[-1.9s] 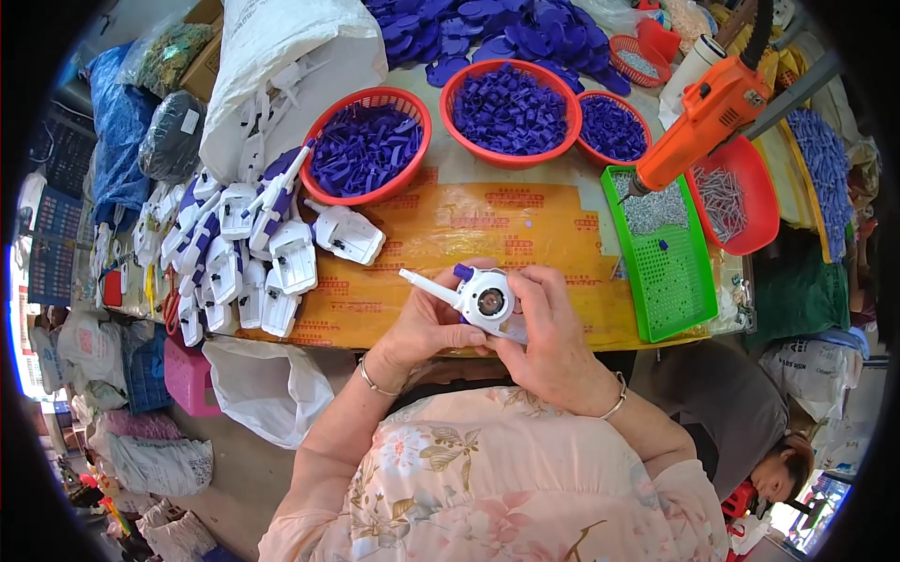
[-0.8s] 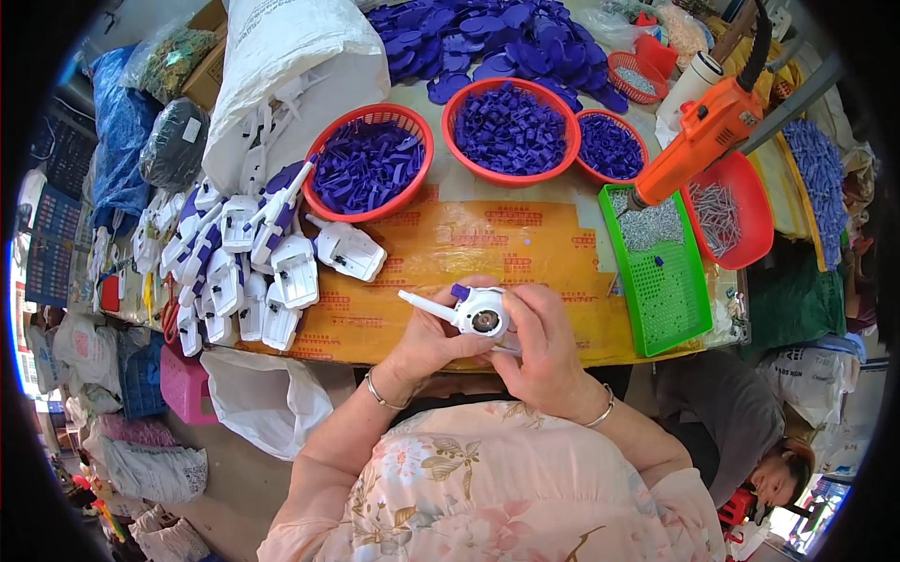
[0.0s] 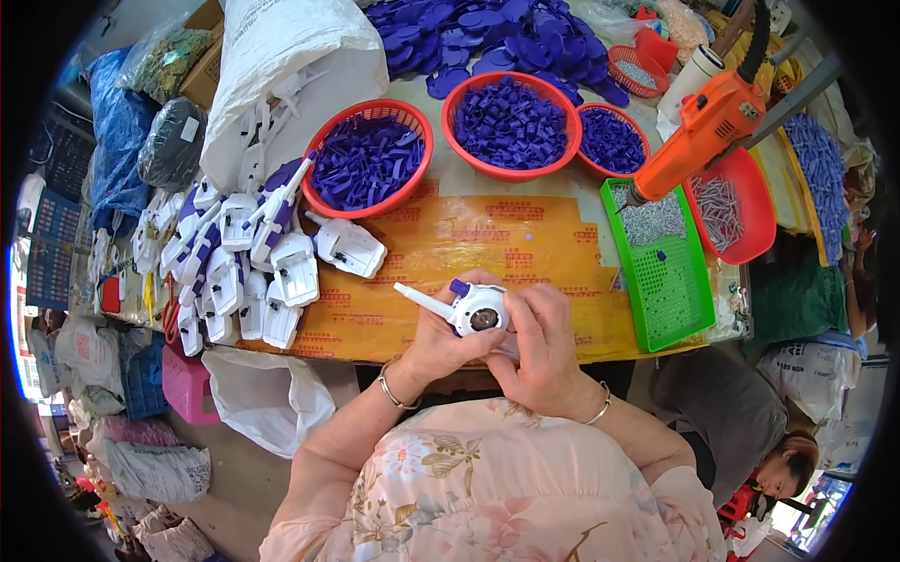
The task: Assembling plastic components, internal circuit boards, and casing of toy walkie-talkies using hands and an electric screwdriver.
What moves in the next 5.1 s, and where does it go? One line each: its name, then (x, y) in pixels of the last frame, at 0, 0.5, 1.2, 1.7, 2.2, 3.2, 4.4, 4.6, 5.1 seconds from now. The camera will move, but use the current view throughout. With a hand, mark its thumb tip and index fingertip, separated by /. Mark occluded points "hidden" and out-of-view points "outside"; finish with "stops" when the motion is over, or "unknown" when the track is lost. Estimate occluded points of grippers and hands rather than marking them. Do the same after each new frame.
white toy walkie-talkie casing: (481, 315) (480, 319) (476, 313) (483, 311) (485, 311) (483, 312) (487, 315) (498, 290) (501, 305)
left hand: (502, 336)/(493, 281) (498, 338)/(492, 284) (498, 330)/(493, 288) (502, 334)/(490, 278) (501, 343)/(488, 275) (502, 334)/(493, 281) (482, 324)/(486, 294) (490, 312)/(492, 284) (506, 329)/(497, 280)
right hand: (494, 347)/(509, 297) (496, 351)/(508, 305) (489, 352)/(504, 294) (491, 347)/(511, 289) (493, 347)/(513, 288) (498, 346)/(505, 294) (483, 349)/(503, 290) (489, 330)/(515, 269) (491, 342)/(515, 276)

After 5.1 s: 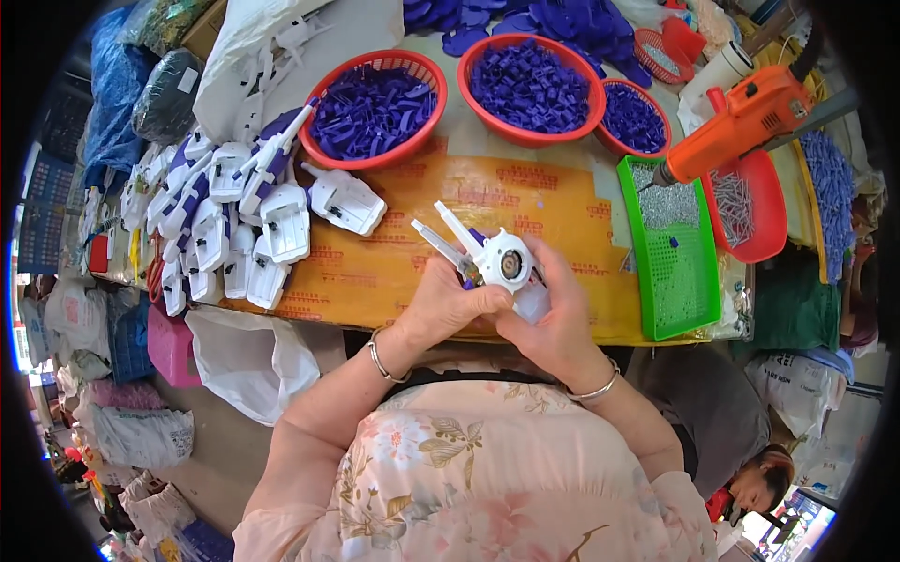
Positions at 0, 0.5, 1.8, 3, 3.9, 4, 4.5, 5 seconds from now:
left hand: (512, 295)/(504, 242) (483, 269)/(476, 233) (479, 264)/(478, 246) (492, 279)/(487, 256) (496, 302)/(496, 239) (492, 304)/(495, 240) (491, 303)/(492, 243) (494, 304)/(494, 234)
right hand: (493, 308)/(525, 239) (499, 295)/(535, 227) (503, 296)/(536, 230) (508, 298)/(545, 231) (515, 307)/(538, 236) (521, 307)/(539, 236) (519, 311)/(542, 242) (519, 309)/(533, 245)

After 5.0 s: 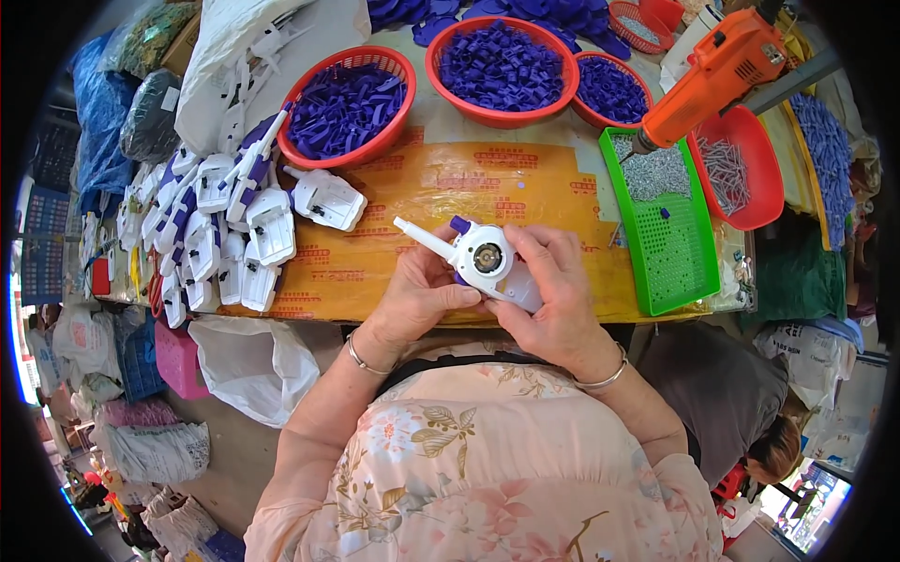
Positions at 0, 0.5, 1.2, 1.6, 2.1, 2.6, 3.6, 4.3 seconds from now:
white toy walkie-talkie casing: (488, 261) (486, 264) (479, 263) (478, 254) (449, 273) (452, 260) (516, 234) (517, 243)
left hand: (479, 296)/(476, 225) (481, 299)/(477, 226) (488, 283)/(482, 234) (471, 268)/(465, 222) (430, 297)/(420, 221) (442, 290)/(415, 223) (482, 275)/(474, 212) (500, 302)/(498, 270)
right hand: (505, 299)/(513, 233) (504, 299)/(511, 236) (507, 298)/(503, 239) (503, 289)/(520, 219) (493, 316)/(505, 293) (502, 302)/(506, 251) (529, 220)/(520, 211) (554, 224)/(531, 202)

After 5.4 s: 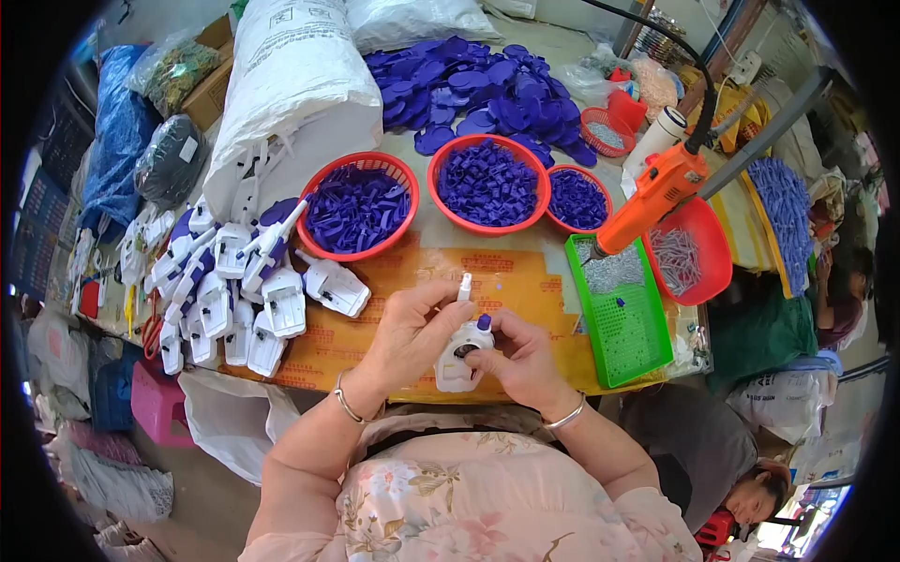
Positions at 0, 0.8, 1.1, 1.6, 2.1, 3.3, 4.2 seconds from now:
white toy walkie-talkie casing: (464, 351) (461, 382) (450, 385) (458, 395) (466, 406) (440, 370) (445, 371)
small purple antenna cap: hidden hidden hidden hidden (508, 312) (410, 294) (415, 300)
left hand: (468, 310)/(472, 292) (465, 317)/(465, 329) (456, 320)/(458, 332) (465, 328)/(471, 336) (478, 336)/(485, 339) (414, 304)/(423, 310) (415, 306)/(431, 320)
right hand: (470, 359)/(472, 336) (584, 205)/(582, 199) (563, 202)/(566, 199) (601, 198)/(604, 190) (521, 315)/(510, 306) (448, 227)/(450, 204) (417, 144)/(415, 140)

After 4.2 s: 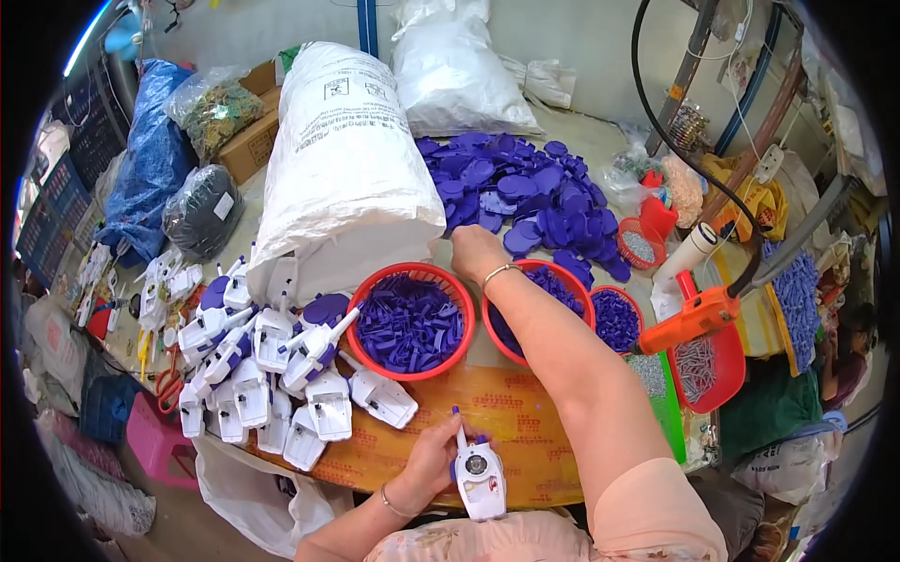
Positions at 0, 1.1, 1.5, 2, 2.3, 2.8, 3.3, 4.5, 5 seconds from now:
white toy walkie-talkie casing: (480, 476) (498, 457) (497, 454) (490, 459) (487, 495) (491, 493) (529, 435) (544, 459) (557, 451)
small purple antenna cap: (456, 410) (447, 417) (447, 419) (402, 445) (392, 480) (408, 487) (551, 347) (608, 411) (623, 397)
purple plastic faceplate: hidden (515, 462) (509, 461) (492, 468) (488, 502) (498, 499) (532, 437) (543, 470) (567, 454)
left hand: (455, 416)/(470, 430) (472, 425)/(493, 412) (479, 430)/(495, 414) (485, 483)/(483, 430) (477, 521)/(474, 471) (498, 512)/(510, 480) (529, 479)/(521, 447) (524, 488)/(522, 464) (531, 498)/(527, 466)
right hand: (465, 250)/(461, 244) (512, 482)/(529, 438) (504, 482)/(519, 440) (508, 487)/(511, 458) (508, 519)/(513, 489) (507, 513)/(519, 473) (558, 431)/(542, 425) (557, 466)/(551, 434) (589, 449)/(576, 414)

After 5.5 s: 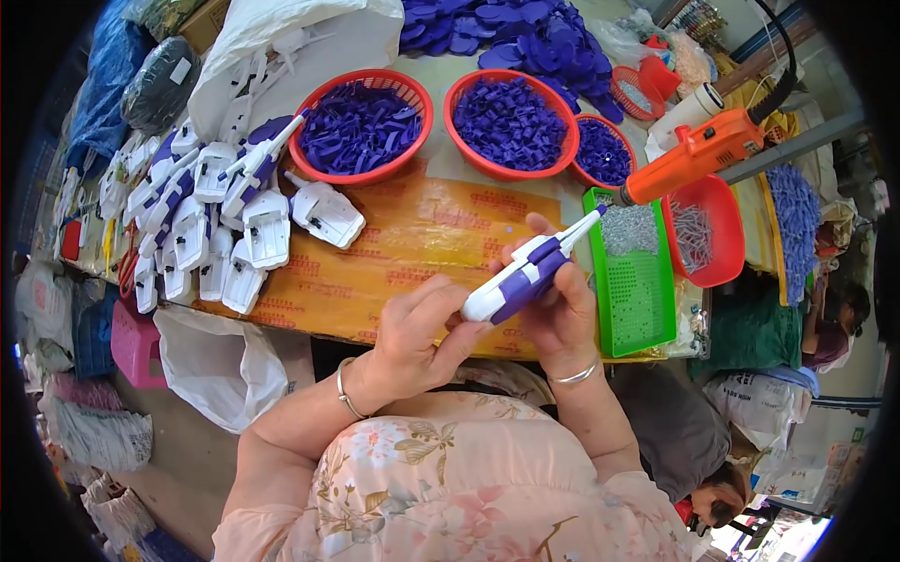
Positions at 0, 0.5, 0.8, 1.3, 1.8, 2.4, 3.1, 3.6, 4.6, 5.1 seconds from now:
white toy walkie-talkie casing: (520, 275) (485, 242) (483, 239) (486, 269) (484, 326) (463, 287) (467, 278) (483, 264) hidden hidden
small purple antenna cap: (602, 209) (500, 120) (500, 120) (571, 200) hidden hidden (477, 213) hidden hidden hidden
purple plastic faceplate: (529, 285) (495, 241) (490, 242) (491, 279) (492, 337) (469, 292) (472, 263) (485, 262) hidden hidden
left hand: (481, 323)/(472, 307) (477, 317)/(472, 295) (468, 313)/(459, 292) (468, 312)/(447, 298) (462, 357)/(452, 343) (448, 322)/(446, 296) (440, 263)/(469, 283) (480, 292)/(484, 291) (211, 159)/(208, 141) (250, 120)/(249, 113)
right hand: (568, 271)/(530, 219) (499, 302)/(464, 269) (487, 300)/(471, 264) (514, 300)/(543, 248) (502, 348)/(502, 311) (496, 310)/(512, 269) (495, 284)/(477, 306) (489, 307)/(478, 311) (483, 300)/(485, 297) (481, 307)/(483, 302)

